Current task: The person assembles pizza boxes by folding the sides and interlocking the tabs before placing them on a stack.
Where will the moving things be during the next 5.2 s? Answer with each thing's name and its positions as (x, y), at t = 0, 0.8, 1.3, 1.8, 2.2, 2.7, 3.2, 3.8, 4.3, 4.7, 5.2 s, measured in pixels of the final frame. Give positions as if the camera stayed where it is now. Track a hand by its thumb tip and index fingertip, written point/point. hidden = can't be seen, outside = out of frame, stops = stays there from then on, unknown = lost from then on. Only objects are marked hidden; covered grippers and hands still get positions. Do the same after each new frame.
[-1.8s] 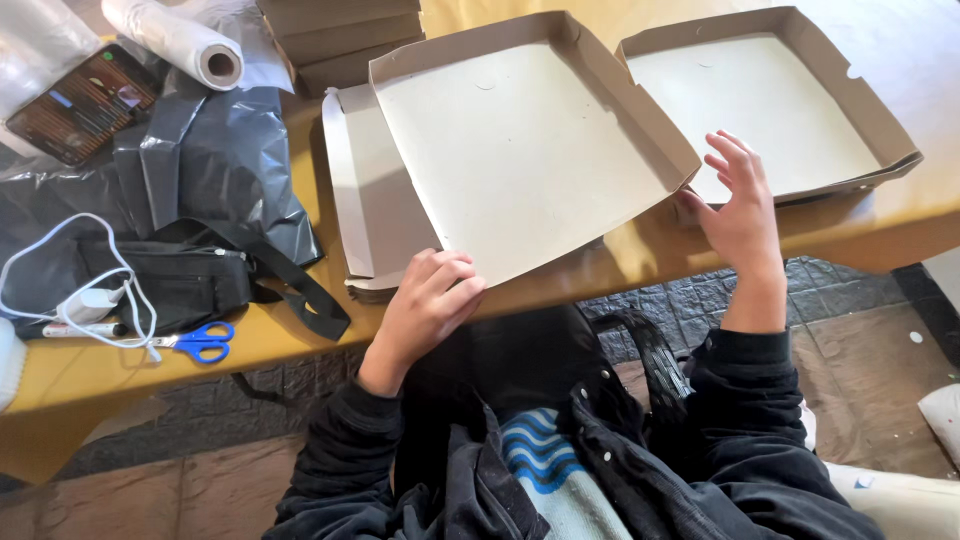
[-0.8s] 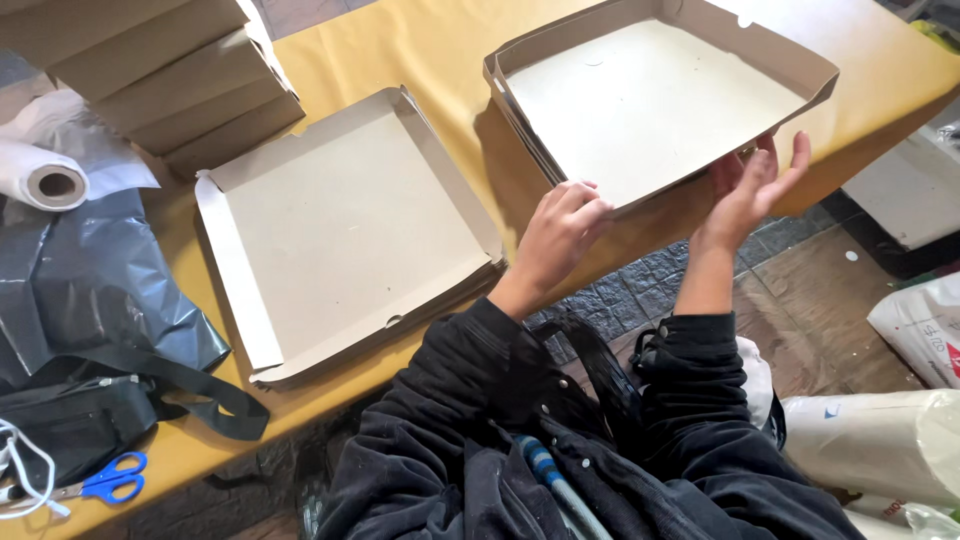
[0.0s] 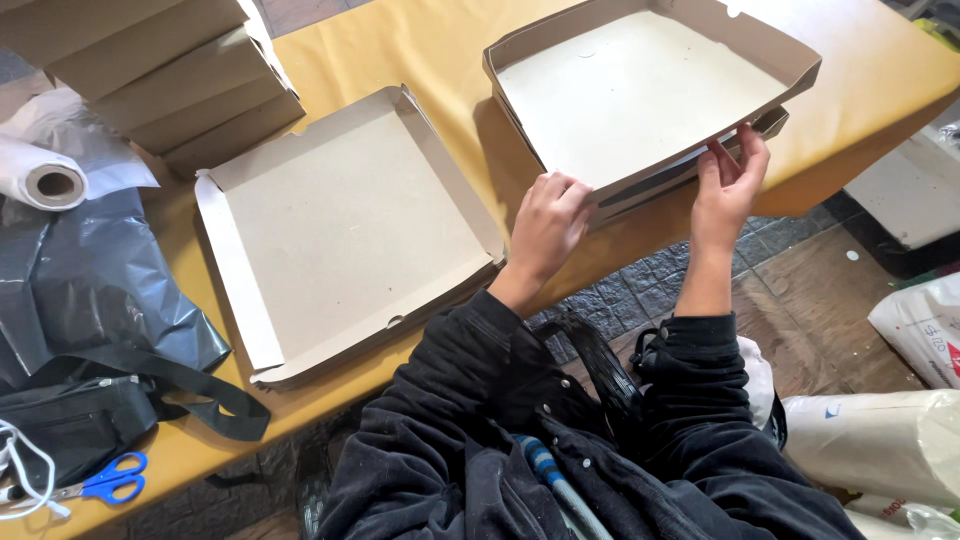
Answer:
brown cardboard pizza box tray: (648, 93) (629, 90) (630, 86) (630, 89) (633, 91) (644, 96) (631, 106) stops
left hand: (592, 208)/(590, 191) (594, 194)/(587, 181) (592, 190)/(597, 176) (594, 187)/(601, 169) (613, 214)/(589, 148) (605, 220)/(597, 155) (572, 249)/(564, 205) (460, 281)/(453, 263) (447, 264)/(458, 247) (446, 263)/(459, 247) (453, 260)/(467, 241)
right hand: (707, 153)/(743, 130) (696, 166)/(719, 147) (665, 161)/(671, 159) (646, 172)/(658, 178) (645, 177)/(654, 190) (661, 175)/(665, 185) (661, 165)/(667, 180) (512, 250)/(508, 233) (504, 250)/(498, 237) (494, 225)/(500, 219) (477, 244)/(482, 228)

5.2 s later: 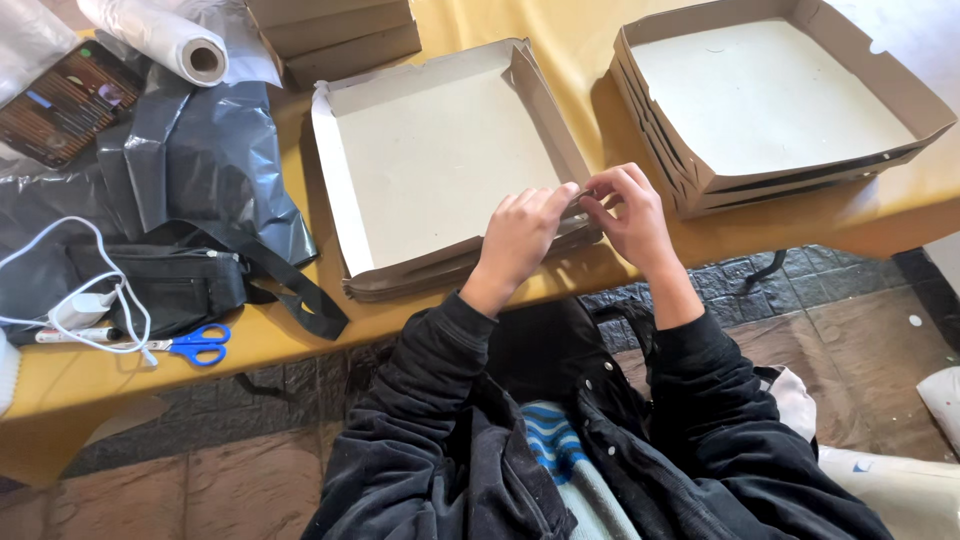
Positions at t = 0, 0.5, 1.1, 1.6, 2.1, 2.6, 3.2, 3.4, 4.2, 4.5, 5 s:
brown cardboard pizza box tray: (449, 158) (449, 158) (448, 164) (461, 169) (481, 152) (483, 144) (482, 137) (482, 137) (497, 145) (504, 151) (487, 179)
left hand: (551, 210)/(571, 194) (491, 247)/(494, 226) (387, 280)/(385, 277) (484, 305)/(477, 291) (524, 272)/(553, 229) (528, 262)/(541, 218) (507, 256)/(532, 223) (507, 255)/(534, 218) (456, 243)/(462, 236) (411, 255)/(419, 254) (454, 315)/(474, 305)
right hand: (578, 199)/(588, 185) (587, 198)/(595, 186) (584, 208)/(587, 199) (612, 189)/(620, 152) (570, 235)/(556, 211) (548, 273)/(543, 262) (557, 278)/(550, 264) (553, 270)/(547, 258) (563, 266)/(561, 243) (604, 245)/(606, 233) (601, 218)/(597, 202)

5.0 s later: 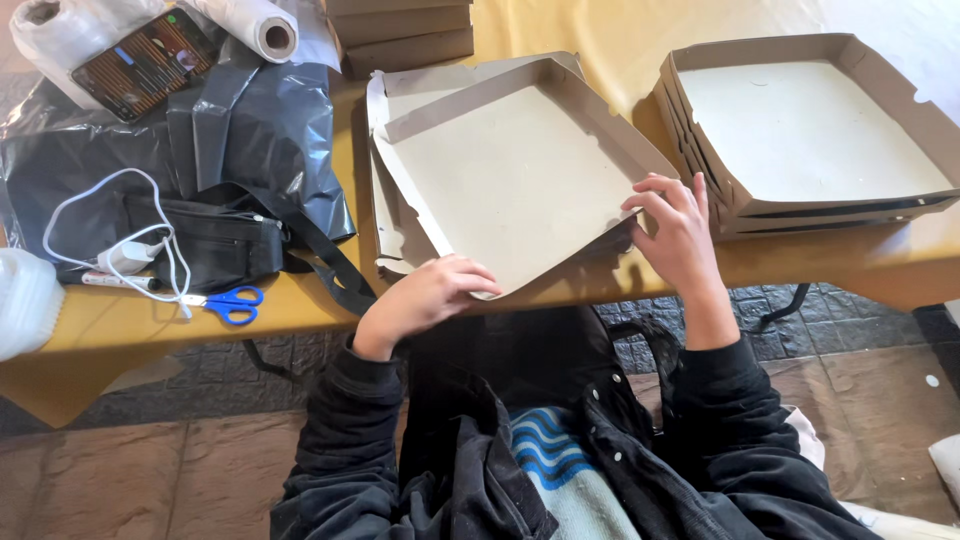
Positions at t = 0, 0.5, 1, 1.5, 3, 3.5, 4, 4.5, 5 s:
brown cardboard pizza box tray: (525, 177) (526, 175) (531, 175) (534, 168) (544, 173) (548, 168) (550, 165) (544, 160) (539, 148)
left hand: (478, 303)/(498, 296) (508, 304)/(517, 297) (510, 306)/(526, 286) (500, 288)/(518, 269) (493, 302)/(497, 299) (512, 300)/(521, 284) (525, 312)/(537, 263) (510, 292)/(510, 274) (506, 290)/(508, 280)
right hand: (629, 229)/(628, 212) (552, 292)/(545, 280) (526, 306)/(521, 301) (530, 289)/(523, 279) (641, 241)/(636, 223) (532, 303)/(521, 292) (524, 299)/(522, 289) (562, 260)/(561, 241) (701, 199)/(711, 165)

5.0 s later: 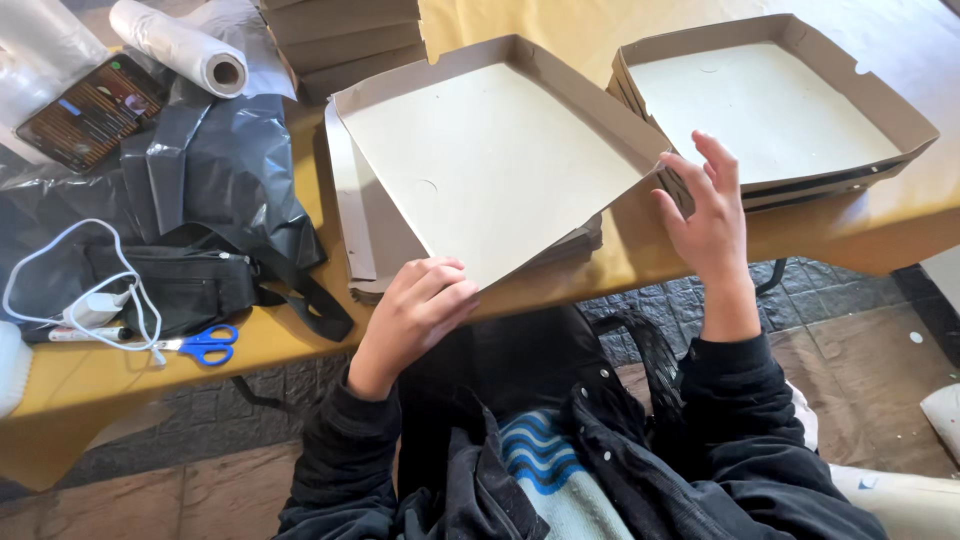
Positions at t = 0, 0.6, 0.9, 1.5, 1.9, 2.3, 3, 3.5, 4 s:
brown cardboard pizza box tray: (495, 158) (676, 106) (742, 80) (770, 68) (769, 77) (773, 69) (766, 86) (771, 92) (771, 92)
brown cardboard pizza box tray: (378, 218) (378, 218) (378, 218) (378, 218) (378, 218) (378, 218) (378, 218) (378, 218) (456, 168)
left hand: (477, 302)/(477, 292) (610, 241)/(606, 245) (695, 200)/(689, 198) (710, 170)/(722, 150) (721, 167)/(723, 155) (715, 163)/(710, 160) (710, 187)/(701, 188) (655, 217)/(661, 197) (536, 250)/(538, 233)
right hand: (659, 191)/(664, 157) (832, 168)/(861, 146) (912, 139)/(931, 115) (935, 134)/(941, 108) (928, 129)/(939, 106) (926, 133)/(939, 108) (921, 119)/(920, 119) (863, 121)/(874, 108) (649, 180)/(646, 164)

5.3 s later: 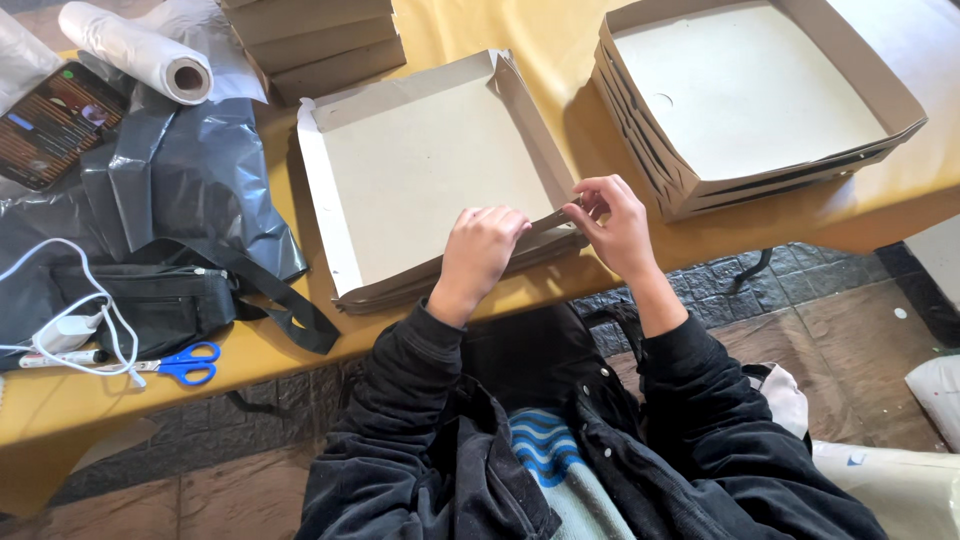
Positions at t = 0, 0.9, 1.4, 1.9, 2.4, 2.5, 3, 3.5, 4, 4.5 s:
brown cardboard pizza box tray: (435, 177) (433, 176) (433, 189) (445, 198) (454, 171) (457, 169) (458, 153) (461, 151) (467, 153) (485, 167)
left hand: (527, 227)/(525, 225) (389, 296)/(389, 290) (375, 300)/(398, 296) (427, 327)/(438, 322) (512, 291)/(531, 287) (523, 285)/(540, 275) (515, 265)/(521, 258) (509, 266)/(514, 261) (475, 254)/(482, 245) (388, 262)/(395, 259)
right hand: (564, 204)/(578, 189) (571, 218)/(571, 198) (580, 207)/(579, 200) (608, 189)/(615, 175) (570, 209)/(575, 186) (557, 221)/(555, 206) (530, 281)/(525, 269) (522, 267)/(519, 259) (527, 275)/(534, 250) (576, 269)/(578, 257)

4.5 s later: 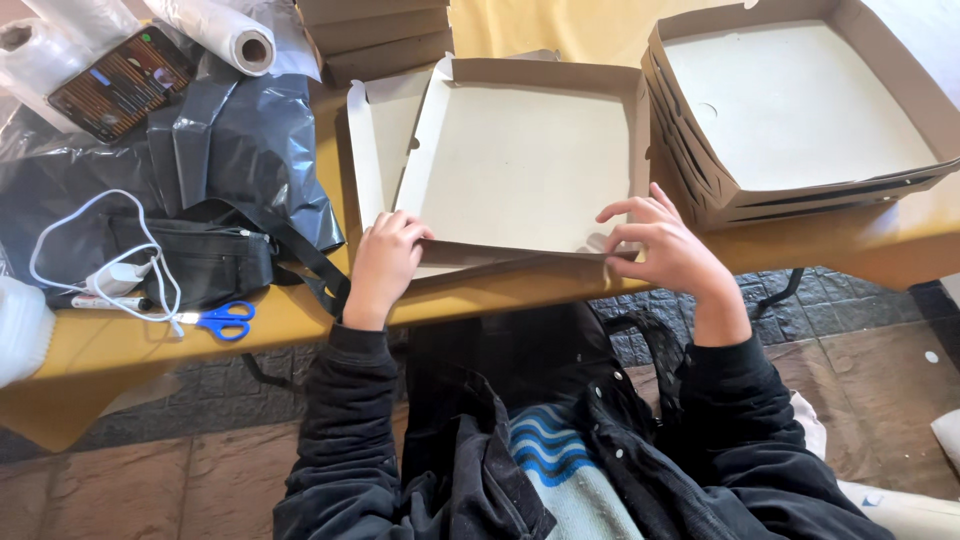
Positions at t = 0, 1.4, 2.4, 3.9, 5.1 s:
brown cardboard pizza box tray: (526, 159) (507, 173) (493, 182) (527, 170) (530, 163)
left hand: (420, 244)/(428, 243) (498, 295)/(500, 281) (436, 262)/(443, 259) (480, 295)/(491, 283) (496, 299)/(473, 266)
right hand: (605, 267)/(609, 256) (512, 299)/(506, 293) (525, 299)/(527, 290) (500, 295)/(484, 286) (531, 269)/(526, 248)

